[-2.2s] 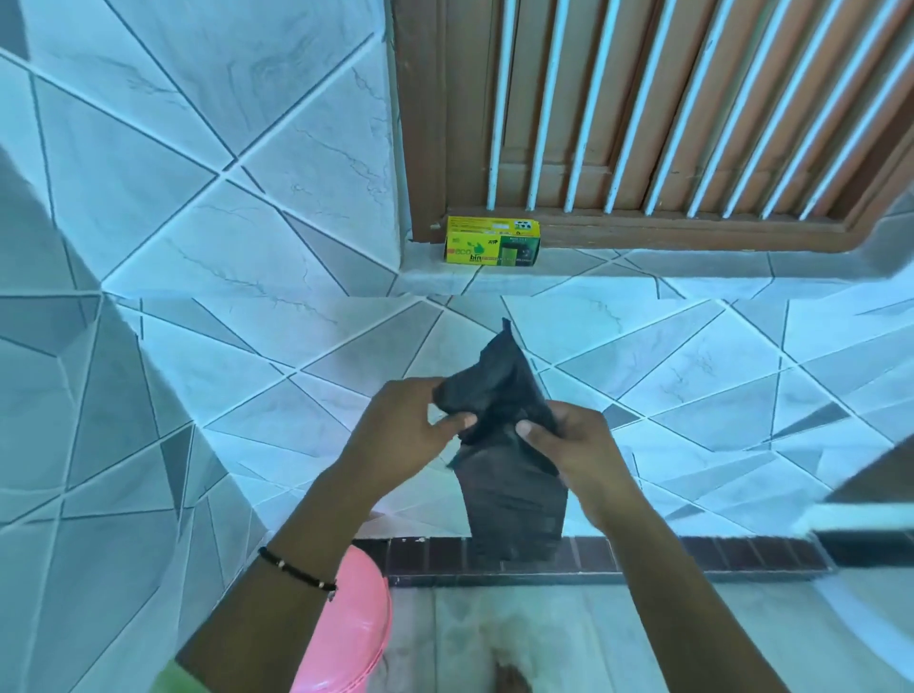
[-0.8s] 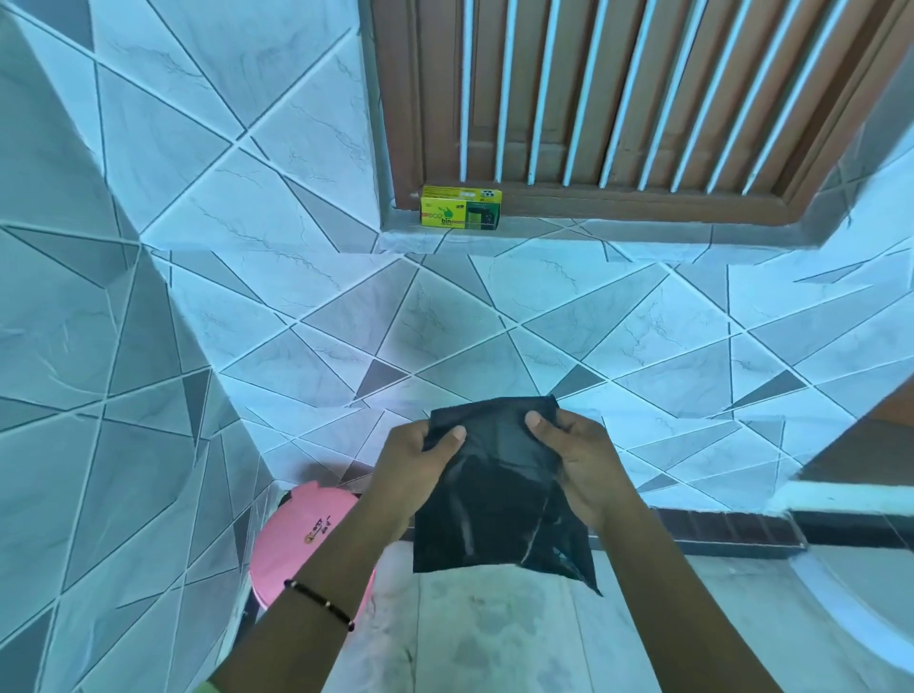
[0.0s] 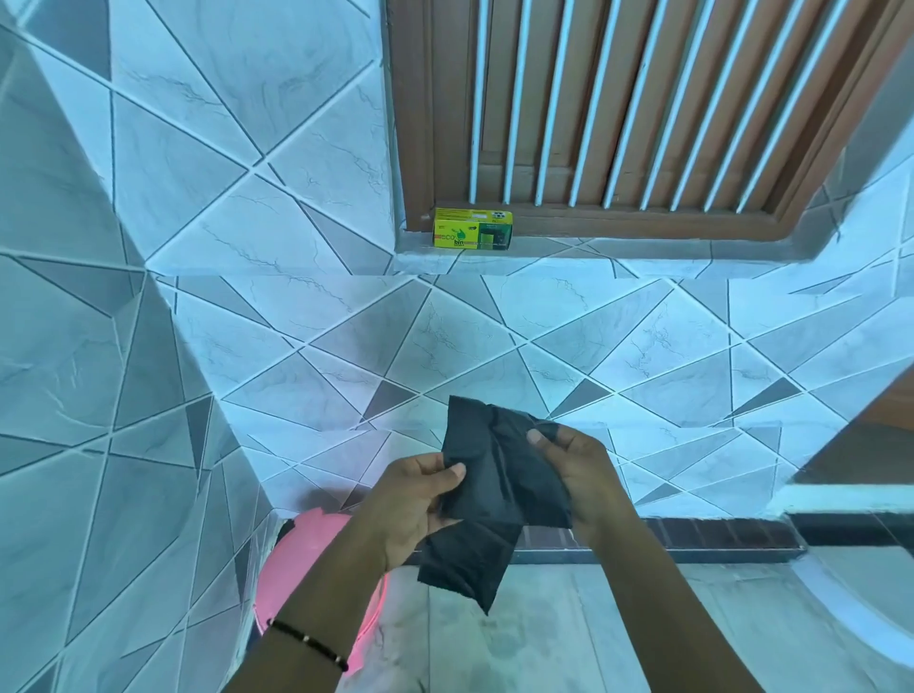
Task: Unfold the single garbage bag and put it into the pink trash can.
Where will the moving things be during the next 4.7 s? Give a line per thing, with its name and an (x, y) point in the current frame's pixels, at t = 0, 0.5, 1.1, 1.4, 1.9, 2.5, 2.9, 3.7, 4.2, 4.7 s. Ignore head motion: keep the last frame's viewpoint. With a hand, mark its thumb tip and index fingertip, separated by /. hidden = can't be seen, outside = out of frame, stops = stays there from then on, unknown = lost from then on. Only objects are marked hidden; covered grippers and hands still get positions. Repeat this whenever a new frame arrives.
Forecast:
black garbage bag: (493, 489) (479, 493) (455, 492) (471, 490) (502, 538) (485, 485) (488, 535) (493, 501) (465, 467) (459, 440)
left hand: (466, 467)/(480, 463) (465, 453)/(466, 461) (433, 442)/(436, 466) (434, 475)/(420, 474) (501, 476)/(492, 496) (398, 479)/(392, 478) (497, 499)/(479, 458) (426, 458)/(436, 455) (382, 421)/(369, 419) (333, 435)/(335, 408)
right hand: (524, 429)/(512, 432) (522, 456)/(520, 454) (526, 447)/(524, 455) (552, 431)/(547, 439) (508, 447)/(504, 450) (582, 447)/(577, 463) (523, 441)/(521, 452) (597, 441)/(597, 427) (555, 456)/(530, 451) (599, 459)/(533, 437)

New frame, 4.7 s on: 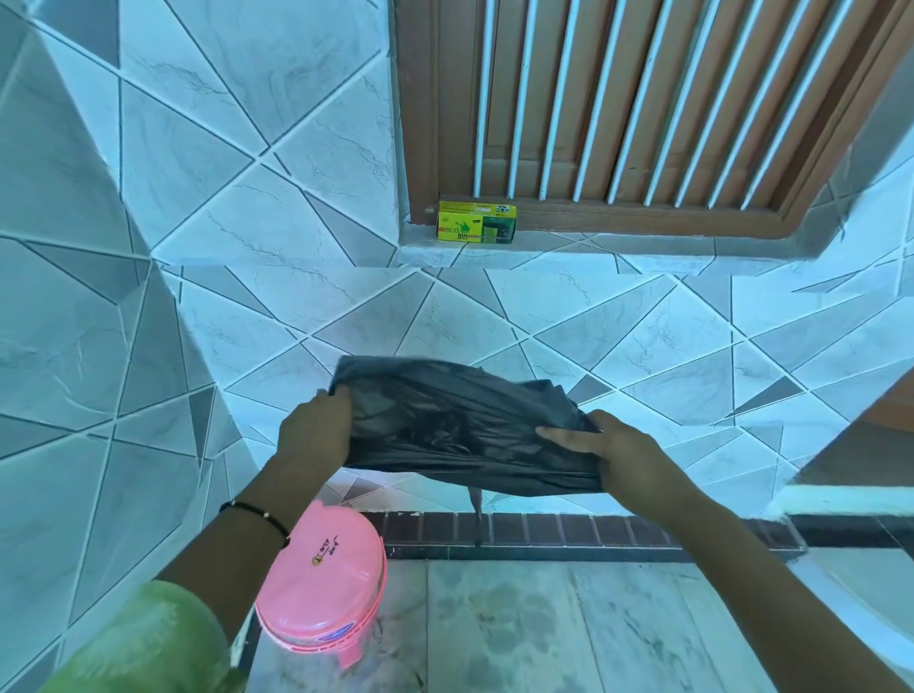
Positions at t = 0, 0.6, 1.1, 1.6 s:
black garbage bag: (460, 429) (479, 488) (486, 463) (501, 470)
left hand: (335, 422)/(338, 396) (479, 455)/(477, 438) (404, 359)/(423, 353) (358, 456)/(425, 418)
right hand: (599, 450)/(534, 426) (561, 408)/(510, 405) (566, 427)/(545, 440) (654, 387)/(602, 396)

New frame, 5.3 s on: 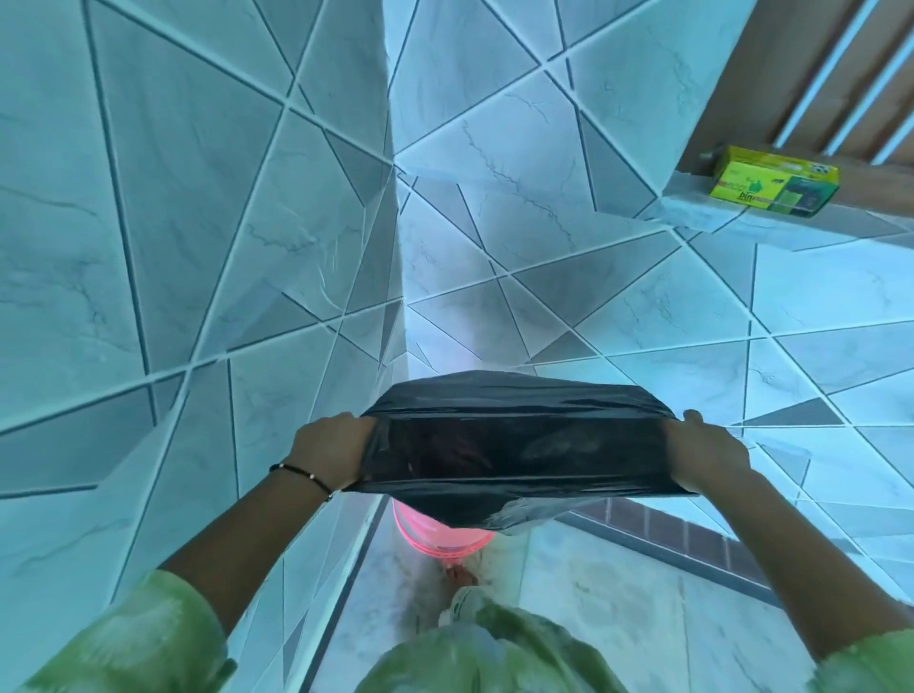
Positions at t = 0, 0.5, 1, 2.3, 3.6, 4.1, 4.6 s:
black garbage bag: (514, 449) (474, 445) (447, 443) (440, 472) (437, 489) (454, 506) (450, 489)

